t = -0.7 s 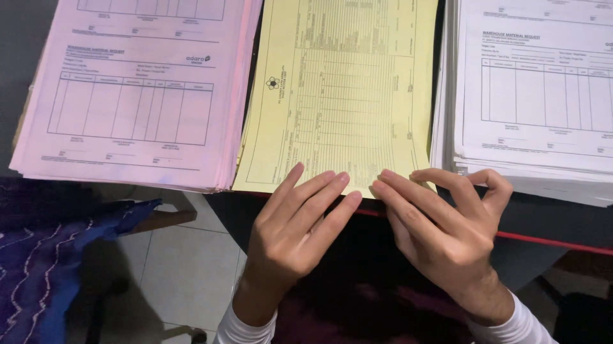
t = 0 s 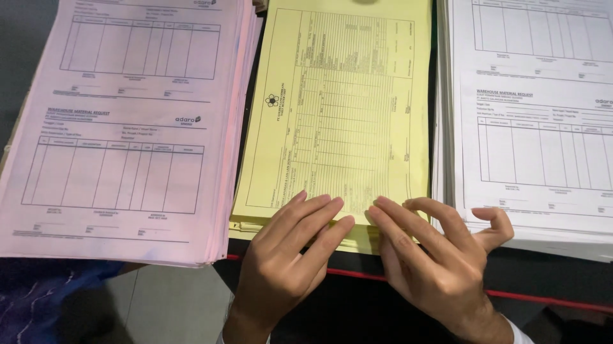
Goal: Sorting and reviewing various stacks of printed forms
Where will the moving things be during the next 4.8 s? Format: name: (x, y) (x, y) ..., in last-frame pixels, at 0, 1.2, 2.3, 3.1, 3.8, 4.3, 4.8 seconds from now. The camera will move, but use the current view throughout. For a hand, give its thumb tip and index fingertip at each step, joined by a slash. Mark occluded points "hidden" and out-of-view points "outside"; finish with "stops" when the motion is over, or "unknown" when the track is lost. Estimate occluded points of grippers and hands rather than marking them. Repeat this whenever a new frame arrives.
yellow printed form sheet: (337, 103) (337, 106) (336, 122) stops
left hand: (317, 228)/(349, 220) (362, 194)/(338, 124) (391, 229)/(341, 124) (384, 182)/(350, 136) outside outside outside
right hand: (387, 215)/(371, 213) (374, 220)/(357, 177) (365, 194)/(340, 78) (608, 324)/outside outside outside outside

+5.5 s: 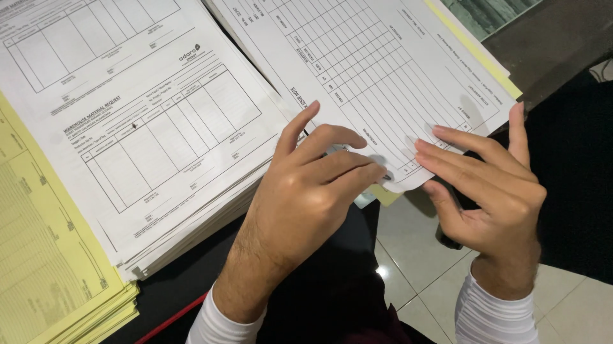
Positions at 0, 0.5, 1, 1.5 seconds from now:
white stock issue note sheet: (356, 62) (351, 60) (233, 113) (120, 138)
left hand: (371, 164)/(377, 173) (378, 152)/(377, 168) (199, 330)/(262, 250) (100, 292)/(109, 282)
right hand: (422, 168)/(417, 161) (447, 138)/(426, 152) (403, 155)/(390, 169) (253, 194)/(239, 201)

